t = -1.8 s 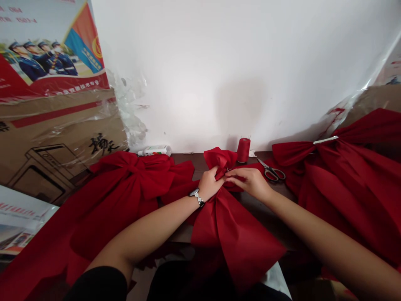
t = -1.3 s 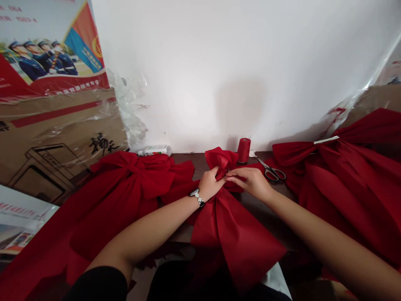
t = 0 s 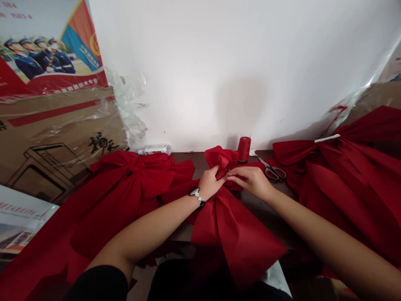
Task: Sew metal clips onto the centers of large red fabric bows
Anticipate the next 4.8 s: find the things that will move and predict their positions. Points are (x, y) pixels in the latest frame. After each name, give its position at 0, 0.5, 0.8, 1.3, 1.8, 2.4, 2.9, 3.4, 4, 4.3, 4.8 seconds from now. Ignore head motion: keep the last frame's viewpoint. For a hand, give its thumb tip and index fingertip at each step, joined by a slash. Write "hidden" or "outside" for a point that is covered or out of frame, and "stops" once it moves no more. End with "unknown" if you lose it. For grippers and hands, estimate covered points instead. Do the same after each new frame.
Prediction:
threaded sewing needle: (227, 173) (227, 173) (227, 173) (227, 173) (227, 173) (232, 171) hidden hidden (250, 151) (252, 149) (248, 150)
left hand: (226, 177)/(224, 173) (227, 176)/(225, 173) (226, 176)/(225, 173) (226, 176)/(224, 173) (226, 177)/(225, 174) (231, 177)/(226, 175) (234, 183)/(231, 187) (236, 187)/(232, 191) (236, 184)/(232, 185) stops
right hand: (229, 179)/(227, 178) (229, 179)/(228, 178) (229, 179)/(227, 178) (228, 180)/(227, 178) (229, 179)/(227, 178) (230, 176)/(237, 173) (235, 168)/(237, 172) (236, 176)/(239, 176) (247, 154)/(251, 157) (258, 145)/(259, 150) (248, 153)/(249, 154)

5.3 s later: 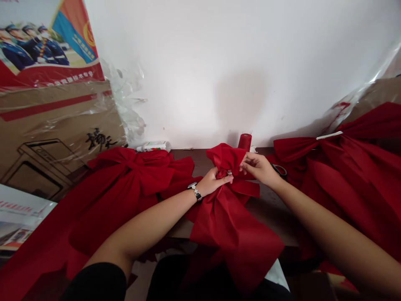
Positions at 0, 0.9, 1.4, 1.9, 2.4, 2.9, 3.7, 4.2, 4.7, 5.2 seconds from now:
left hand: (234, 177)/(230, 181) (237, 185)/(231, 187) (236, 187)/(232, 190) (236, 185)/(230, 190) (236, 185)/(230, 190) (237, 187)/(231, 191) (237, 187)/(231, 191) (235, 178)/(229, 182) (232, 175)/(228, 178) (233, 175)/(227, 178)
right hand: (238, 165)/(241, 166) (238, 172)/(234, 174) (236, 175)/(233, 176) (236, 176)/(240, 175) (235, 175)/(240, 174) (236, 178)/(241, 175) (237, 179)/(244, 177) (235, 170)/(240, 174) (237, 167)/(232, 165) (235, 173)/(230, 171)

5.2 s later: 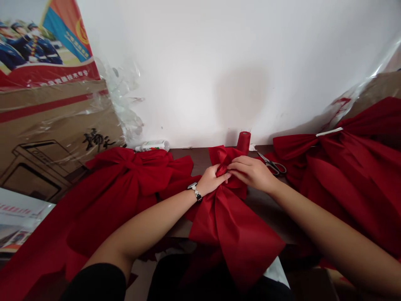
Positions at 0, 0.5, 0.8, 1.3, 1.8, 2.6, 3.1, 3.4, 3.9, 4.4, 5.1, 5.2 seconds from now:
threaded sewing needle: hidden (227, 172) (227, 180) (225, 172) (225, 172) (225, 172) (225, 172) (225, 172) (227, 170) (239, 157) hidden hidden
left hand: (232, 174)/(226, 176) (227, 169)/(224, 171) (225, 166)/(222, 168) (225, 168)/(222, 169) (224, 170)/(222, 168) (225, 170)/(221, 170) (225, 172)/(222, 169) (225, 172)/(222, 170) (231, 172)/(225, 169) (232, 174)/(229, 176) (235, 183)/(231, 187) (236, 182)/(231, 187)
right hand: (234, 171)/(228, 169) (230, 176)/(229, 178) (225, 183)/(229, 186) (227, 175)/(226, 173) (226, 178)/(225, 171) (226, 177)/(225, 173) (226, 177)/(225, 172) (226, 177)/(225, 172) (227, 174)/(231, 169) (235, 160)/(240, 164) (235, 174)/(240, 174) (235, 174)/(239, 174)

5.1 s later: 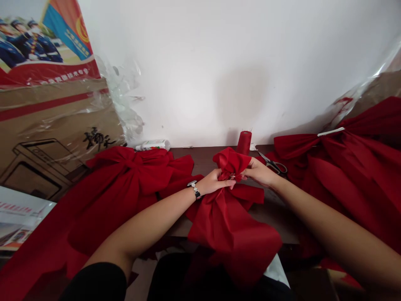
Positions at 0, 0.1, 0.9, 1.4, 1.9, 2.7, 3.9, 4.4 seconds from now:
right hand: (236, 173)/(241, 173) (236, 174)/(240, 174) (240, 166)/(239, 163) (255, 143)/(255, 147) (247, 149)/(248, 153) (250, 148)/(251, 152) (237, 170)/(240, 171) (235, 172)/(235, 173)

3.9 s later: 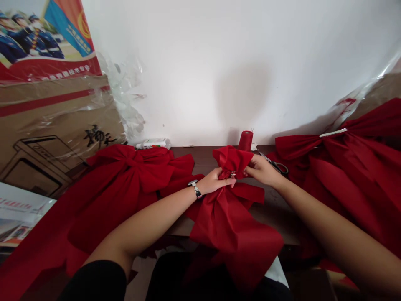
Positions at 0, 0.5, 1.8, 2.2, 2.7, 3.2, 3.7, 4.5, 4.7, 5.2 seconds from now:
left hand: (237, 180)/(231, 186) (238, 184)/(231, 189) (238, 185)/(232, 187) (238, 186)/(234, 185) (238, 185)/(237, 182) (238, 185)/(235, 185) (239, 186)/(237, 187) (235, 175)/(229, 179) (231, 170)/(227, 175) (233, 171)/(228, 177)
right hand: (239, 170)/(241, 171) (236, 172)/(236, 173) (238, 174)/(241, 177) (237, 176)/(240, 179) (239, 172)/(247, 178) (239, 173)/(246, 178) (239, 173)/(247, 179) (237, 166)/(238, 167) (237, 163)/(233, 161) (235, 169)/(230, 167)

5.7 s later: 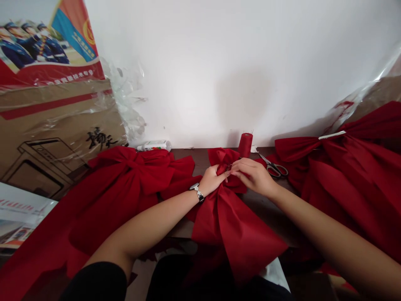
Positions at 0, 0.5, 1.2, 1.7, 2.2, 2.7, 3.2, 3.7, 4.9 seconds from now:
threaded sewing needle: (230, 171) (229, 172) (227, 173) (227, 173) (232, 171) (238, 164) (245, 157) (251, 149) (239, 160)
left hand: (231, 171)/(226, 177) (229, 169)/(224, 170) (227, 171)/(224, 170) (227, 173)/(225, 170) (232, 175)/(226, 173) (236, 178)/(229, 183) (238, 183)/(232, 187) (237, 179)/(231, 184) (230, 170)/(220, 159)
right hand: (234, 174)/(232, 177) (229, 175)/(229, 171) (228, 177)/(226, 171) (228, 178)/(227, 172) (228, 176)/(237, 168) (236, 165)/(239, 169) (236, 172)/(242, 173) (250, 151)/(252, 155) (240, 162)/(240, 165)

